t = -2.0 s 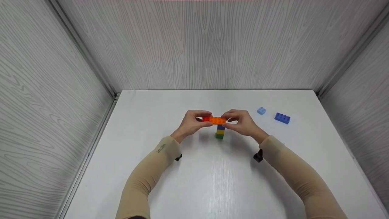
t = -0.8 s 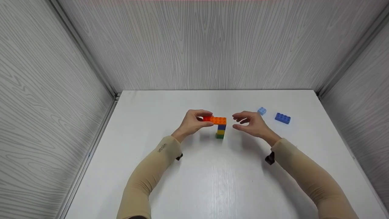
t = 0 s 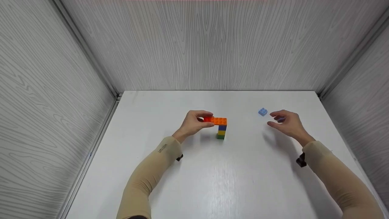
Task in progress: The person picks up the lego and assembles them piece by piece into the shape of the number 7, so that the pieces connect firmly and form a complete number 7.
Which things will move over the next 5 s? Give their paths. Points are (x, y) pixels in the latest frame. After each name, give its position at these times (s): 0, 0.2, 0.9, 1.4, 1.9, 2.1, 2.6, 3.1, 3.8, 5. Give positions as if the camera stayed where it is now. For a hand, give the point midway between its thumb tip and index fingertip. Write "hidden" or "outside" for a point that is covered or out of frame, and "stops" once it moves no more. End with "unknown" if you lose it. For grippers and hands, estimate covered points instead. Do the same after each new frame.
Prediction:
long blue lego brick: (281, 119) (281, 119) (284, 118) (284, 118) (280, 118) (279, 116) (267, 115) (248, 118) (221, 118) (212, 118)
right hand: (266, 116) (274, 116) (284, 117) (284, 118) (281, 116) (278, 115) (266, 113) (248, 116) (221, 117) (212, 118)

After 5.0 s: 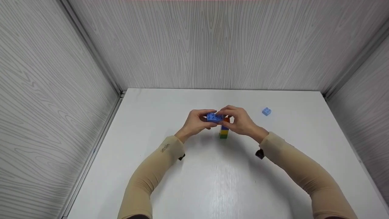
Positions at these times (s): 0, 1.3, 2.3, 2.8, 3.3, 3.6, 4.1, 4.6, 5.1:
right hand: (215, 117) (215, 118) (215, 116) (214, 116) (215, 116) (215, 116) (217, 115) (244, 107) (263, 105)

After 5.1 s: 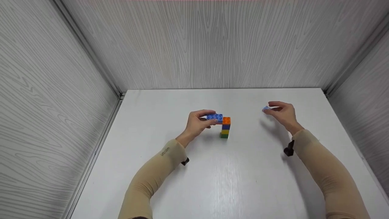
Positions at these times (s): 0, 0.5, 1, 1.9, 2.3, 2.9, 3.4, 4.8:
small light blue lego brick: (266, 109) (266, 109) (266, 109) (261, 109) (250, 109) (236, 114) (229, 116) (226, 118)
right hand: (263, 104) (265, 106) (264, 107) (259, 106) (249, 107) (234, 111) (227, 113) (224, 115)

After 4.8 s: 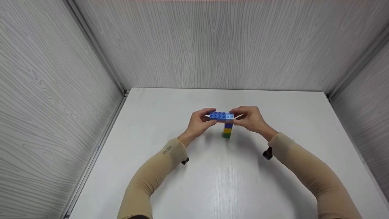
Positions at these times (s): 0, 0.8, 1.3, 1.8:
right hand: (227, 114) (228, 115) (228, 124) (229, 124)

